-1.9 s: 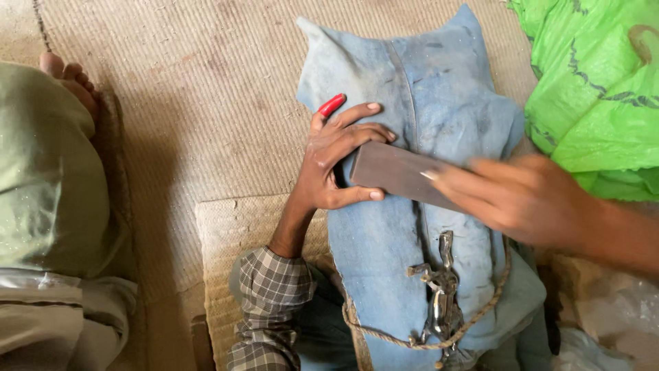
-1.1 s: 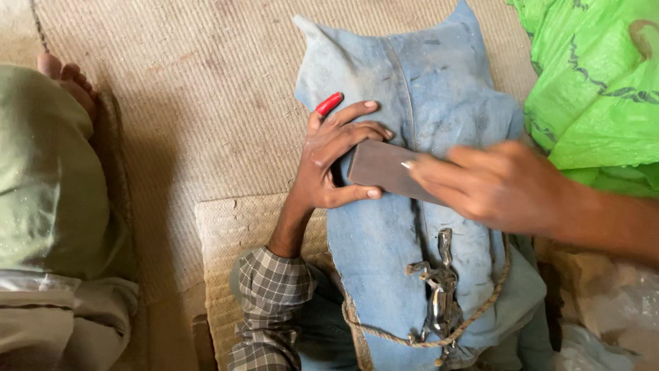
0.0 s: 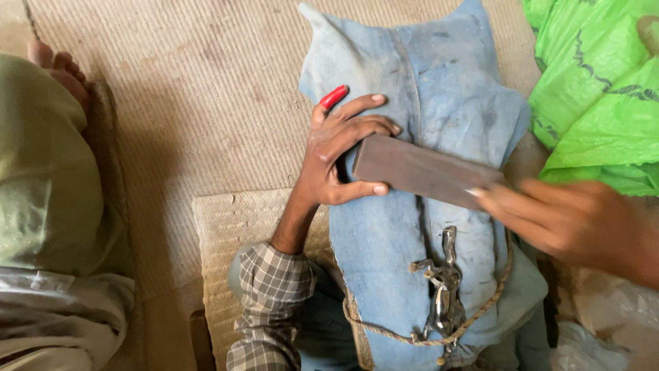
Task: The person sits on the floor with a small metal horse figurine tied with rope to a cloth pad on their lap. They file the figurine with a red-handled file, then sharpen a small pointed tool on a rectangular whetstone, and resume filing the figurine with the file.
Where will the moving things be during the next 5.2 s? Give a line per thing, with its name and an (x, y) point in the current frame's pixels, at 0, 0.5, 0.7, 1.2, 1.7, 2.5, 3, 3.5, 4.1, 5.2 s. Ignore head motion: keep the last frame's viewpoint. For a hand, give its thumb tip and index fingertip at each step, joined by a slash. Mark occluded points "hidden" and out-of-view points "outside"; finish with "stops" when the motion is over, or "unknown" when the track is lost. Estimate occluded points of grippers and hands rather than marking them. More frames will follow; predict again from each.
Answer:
rectangular brown whetstone: (430, 174) (410, 169) (429, 171) (434, 174) (430, 172) (433, 172) (427, 169) (402, 164) (430, 169) (400, 161)
red-handled pointed chisel: (476, 193) (414, 163) (478, 195) (502, 205) (468, 185) (497, 195) (452, 175) (407, 152) (481, 187) (407, 151)
right hand: (511, 204)/(471, 188) (474, 191)/(447, 174) (502, 206)/(468, 190) (515, 211)/(473, 196) (501, 198)/(461, 181) (525, 200)/(489, 185) (491, 192)/(458, 178) (478, 180)/(451, 166) (503, 199)/(470, 182) (472, 181)/(445, 163)

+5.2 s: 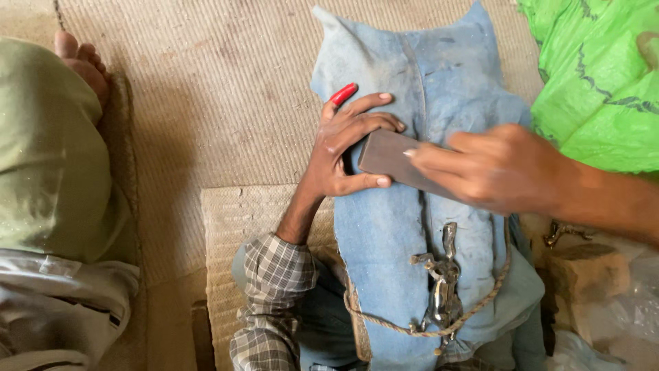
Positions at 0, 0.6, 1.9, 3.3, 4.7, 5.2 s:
rectangular brown whetstone: (404, 162) (434, 170) (432, 170) (432, 172) (427, 164) (427, 164)
red-handled pointed chisel: (411, 154) (469, 185) (467, 186) (494, 199) (465, 306) (468, 313)
left hand: (394, 186)/(393, 135) (396, 186)/(394, 133) (391, 187)/(391, 137) (390, 187)/(389, 137) (461, 292)/(457, 277) (465, 299)/(465, 287)
right hand: (474, 185)/(447, 166) (504, 200)/(469, 183) (499, 203)/(464, 181) (504, 207)/(471, 193) (457, 275)/(442, 274) (463, 283)/(447, 280)

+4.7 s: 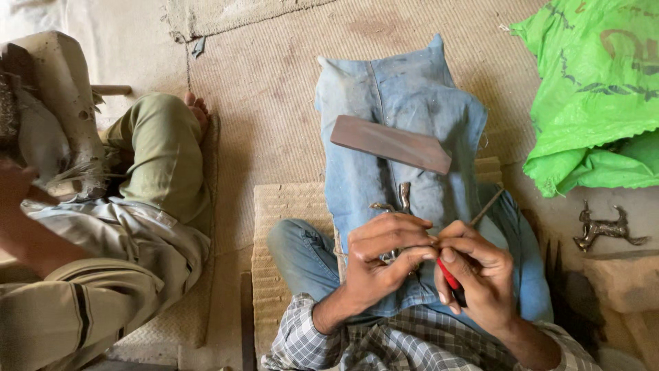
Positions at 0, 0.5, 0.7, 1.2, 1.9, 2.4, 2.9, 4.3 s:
rectangular brown whetstone: (391, 143) (391, 143) (391, 143) (402, 137) (290, 123) (299, 147) (298, 153) (298, 153)
red-handled pointed chisel: (449, 275) (452, 281) (456, 284) hidden hidden (554, 302) (514, 204) hidden
metal horse figurine: (402, 208) (402, 208) (402, 208) (402, 208) (402, 208) (402, 208) (402, 208) (389, 240)
twisted rope: (482, 212) (482, 212) (482, 212) (482, 212) (482, 212) (482, 212) (482, 212) (431, 259)
left hand: (434, 253)/(431, 240) (439, 260)/(438, 249) (440, 261)/(439, 252) (385, 149)/(394, 101) (304, 129)/(263, 104) (302, 137)/(285, 112) (322, 225)/(320, 211) (320, 258)/(335, 243)
right hand: (450, 254)/(437, 254) (452, 259)/(440, 258) (456, 263)/(446, 259) (550, 264)/(536, 263) (530, 282)/(512, 289) (537, 266)/(542, 262) (489, 183)/(499, 163) (445, 239)/(441, 225)

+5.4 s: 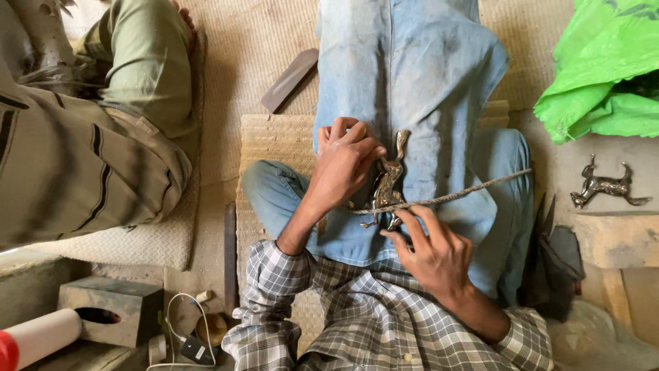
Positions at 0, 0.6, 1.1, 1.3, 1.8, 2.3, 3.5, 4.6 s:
red-handled pointed chisel: hidden hidden hidden hidden hidden hidden (418, 177) (430, 185)
metal horse figurine: (389, 182) (405, 183) (408, 176) (408, 180) (409, 177) (417, 179) stops
twisted rope: (432, 201) (438, 190) (429, 195) (426, 193) (426, 218) (429, 215) (435, 210) (435, 210)
left hand: (384, 154)/(378, 151) (398, 154)/(397, 146) (400, 238)/(388, 198) (402, 240)/(391, 200) (402, 244)/(392, 216) (395, 249)/(386, 224) (416, 194)/(427, 156) (427, 199)/(451, 163)
right hand: (387, 233)/(403, 213) (421, 230)/(432, 207) (437, 230)/(448, 193) (429, 228)/(437, 184) (428, 233)/(433, 202) (448, 246)/(461, 210) (519, 254)/(534, 223) (544, 252)/(562, 250)

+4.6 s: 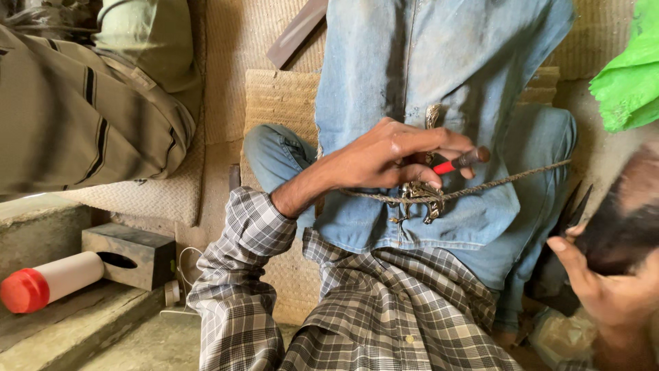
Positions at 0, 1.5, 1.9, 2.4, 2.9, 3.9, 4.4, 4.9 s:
red-handled pointed chisel: (446, 167) (453, 166) (450, 167) (428, 162) (426, 174) (433, 177) (434, 176) (427, 173)
dark wooden mallet block: (621, 222) (549, 167) (548, 169) (583, 197) (578, 186) (560, 155) (542, 156) (534, 174)
left hand: (440, 182)/(475, 145) (441, 176)/(483, 144) (437, 175)/(482, 144) (430, 175)/(454, 136) (426, 190)/(445, 142) (415, 189)/(453, 147) (424, 190)/(455, 146) (422, 187)/(451, 145)
right hand: (565, 244)/(587, 244) (567, 211)/(594, 161) (565, 207)/(583, 171) (520, 218)/(548, 210) (520, 223)/(541, 223) (530, 213)/(552, 174) (523, 209)/(539, 179) (507, 212)/(540, 186)

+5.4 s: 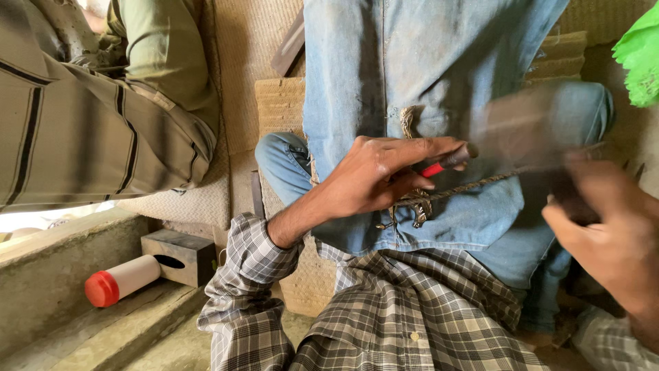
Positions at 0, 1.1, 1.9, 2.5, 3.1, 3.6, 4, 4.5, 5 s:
red-handled pointed chisel: (433, 169) (434, 168) (394, 163) (409, 163) (412, 164) (414, 163) (413, 164) (415, 165) (354, 174)
dark wooden mallet block: (551, 155) (557, 142) (535, 139) (529, 136) (537, 122) (610, 80) (523, 124) (557, 97) (473, 167)
left hand: (427, 181)/(459, 138) (423, 176)/(454, 138) (403, 169)/(391, 136) (416, 173)/(417, 133) (416, 172)/(417, 136) (417, 175)/(419, 134) (418, 175)/(420, 135) (420, 180)/(419, 133) (364, 177)/(361, 146)
right hand: (550, 203)/(567, 184) (543, 200)/(567, 166) (493, 225)/(525, 173) (564, 190)/(577, 141) (575, 173)/(567, 135) (571, 163)/(584, 146) (560, 163)/(571, 121) (594, 169)/(539, 110) (481, 208)/(499, 143)

